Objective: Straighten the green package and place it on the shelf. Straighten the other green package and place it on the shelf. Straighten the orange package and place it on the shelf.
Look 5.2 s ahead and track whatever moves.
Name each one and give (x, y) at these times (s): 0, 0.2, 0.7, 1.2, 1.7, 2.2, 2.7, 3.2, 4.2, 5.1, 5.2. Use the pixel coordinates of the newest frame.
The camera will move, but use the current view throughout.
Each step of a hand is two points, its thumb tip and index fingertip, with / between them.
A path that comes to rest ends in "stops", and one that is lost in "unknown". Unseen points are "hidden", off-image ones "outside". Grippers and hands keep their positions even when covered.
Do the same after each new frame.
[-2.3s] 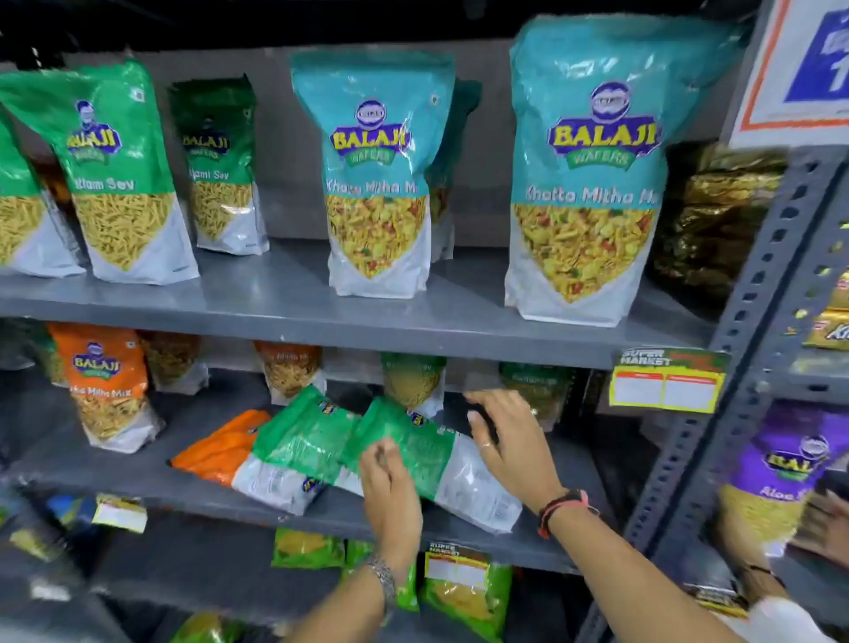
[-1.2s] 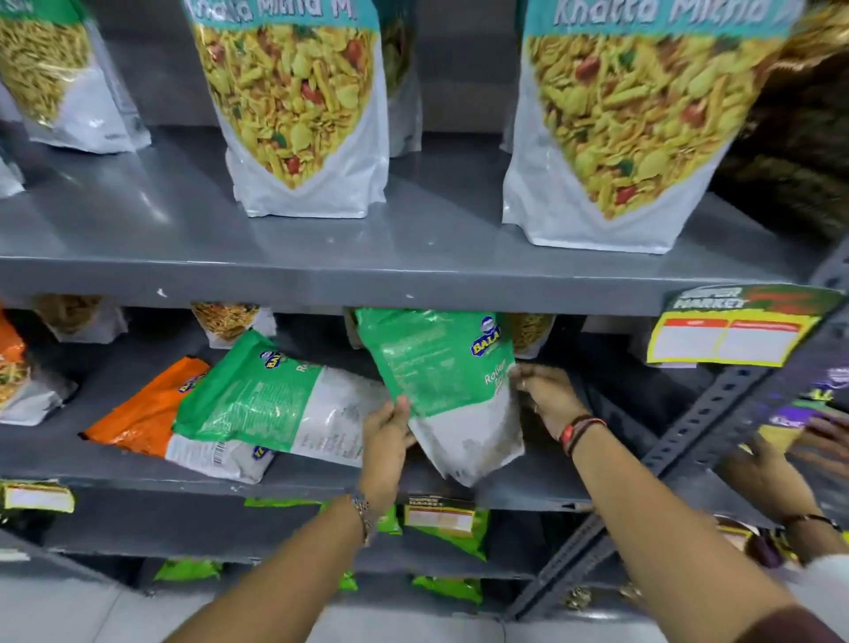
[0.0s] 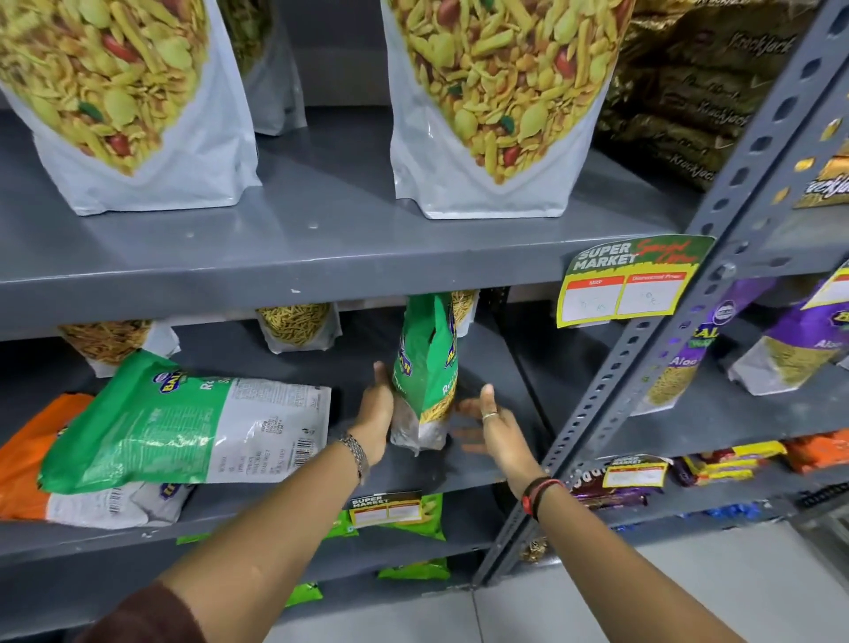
green Balaji Ratlami Sev package: (426, 371) (427, 369) (428, 361) (453, 362) stops
green Balaji Ratlami Sev package: (192, 427) (192, 427) (192, 427) (192, 427) (214, 426) (236, 397) (270, 380) (261, 401) (258, 382) (277, 374) (277, 374)
left hand: (382, 361)/(413, 378) (396, 415)/(393, 416) (365, 379)/(391, 374) (353, 462)/(364, 459) (218, 461)/(234, 460) (200, 409)/(208, 399) (218, 399)/(244, 414) (226, 376)/(248, 390) (198, 395)/(250, 385) (27, 530)/(44, 527) (21, 515)/(37, 517)
right hand: (482, 383)/(452, 407) (499, 330)/(467, 345) (510, 356)/(473, 356) (441, 436)/(429, 432) (259, 369)/(269, 379) (316, 396)/(288, 396) (330, 368)/(330, 385) (315, 408)/(289, 451) (362, 368)/(325, 381) (129, 418)/(140, 417) (118, 406)/(147, 410)

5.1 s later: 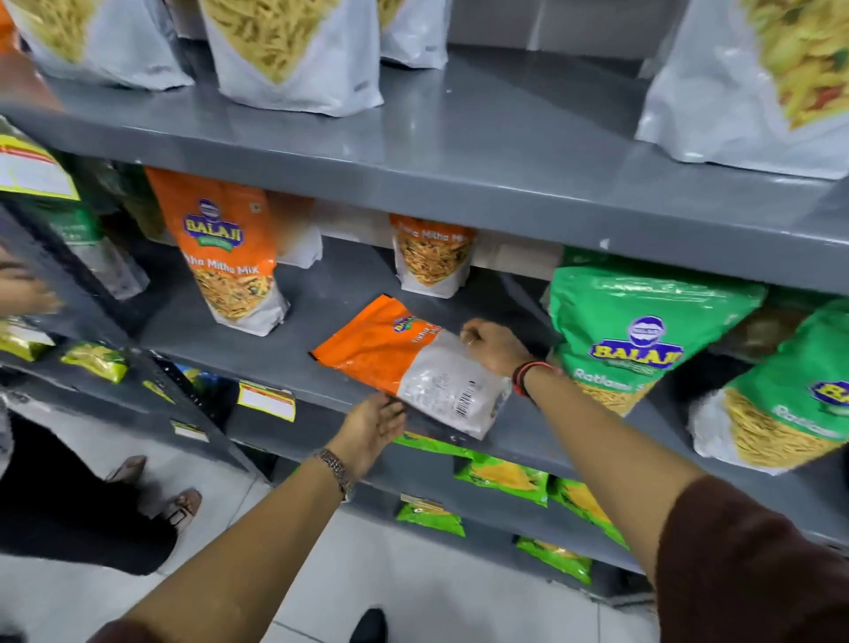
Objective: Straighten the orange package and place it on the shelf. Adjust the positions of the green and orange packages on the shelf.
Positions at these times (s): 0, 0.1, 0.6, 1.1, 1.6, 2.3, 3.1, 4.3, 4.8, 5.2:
orange Balaji Tikha Mitha Mix package: (414, 365) (409, 363) (383, 332) (367, 294) (404, 314) (395, 310) (415, 304) (379, 286) stops
left hand: (388, 397)/(401, 401) (380, 383)/(394, 391) (344, 339)/(355, 349) (316, 268)/(332, 276) (366, 324)/(363, 309) (400, 372)/(379, 346) (360, 292)/(390, 306) (178, 270)/(201, 283) (151, 260)/(206, 266) (162, 269)/(190, 280)
right hand: (465, 337)/(461, 338) (451, 323)/(457, 333) (454, 325)/(443, 323) (443, 320)/(427, 312) (449, 323)/(429, 339) (448, 253)/(415, 274) (472, 334)/(478, 338) (289, 314)/(291, 321) (265, 273)/(253, 287) (268, 284)/(272, 298)

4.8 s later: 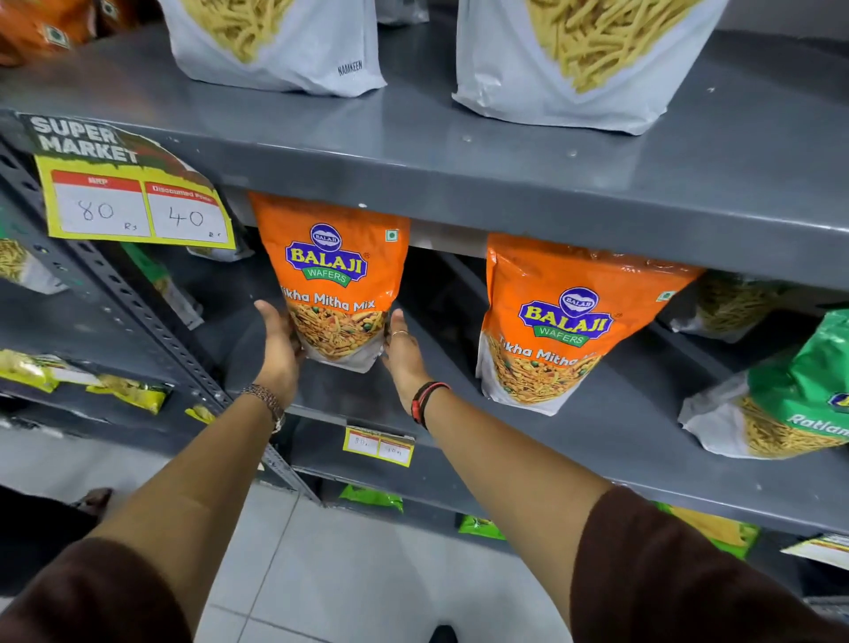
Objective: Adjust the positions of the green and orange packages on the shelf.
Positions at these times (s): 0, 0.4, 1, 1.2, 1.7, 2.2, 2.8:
green Balaji Ratlami Sev package: (783, 394) (783, 394) (783, 394) (783, 394) (802, 375) (794, 376) (767, 373)
left hand: (259, 300)/(305, 297) (272, 311)/(288, 316) (482, 420)/(494, 410) (626, 435)/(618, 423) (766, 408)/(732, 395) (746, 404)/(727, 401) outside/(836, 465)
right hand: (391, 307)/(366, 321) (396, 320)/(385, 332) (656, 450)/(643, 462) outside/(826, 486) outside/(835, 408) outside/(830, 418) outside

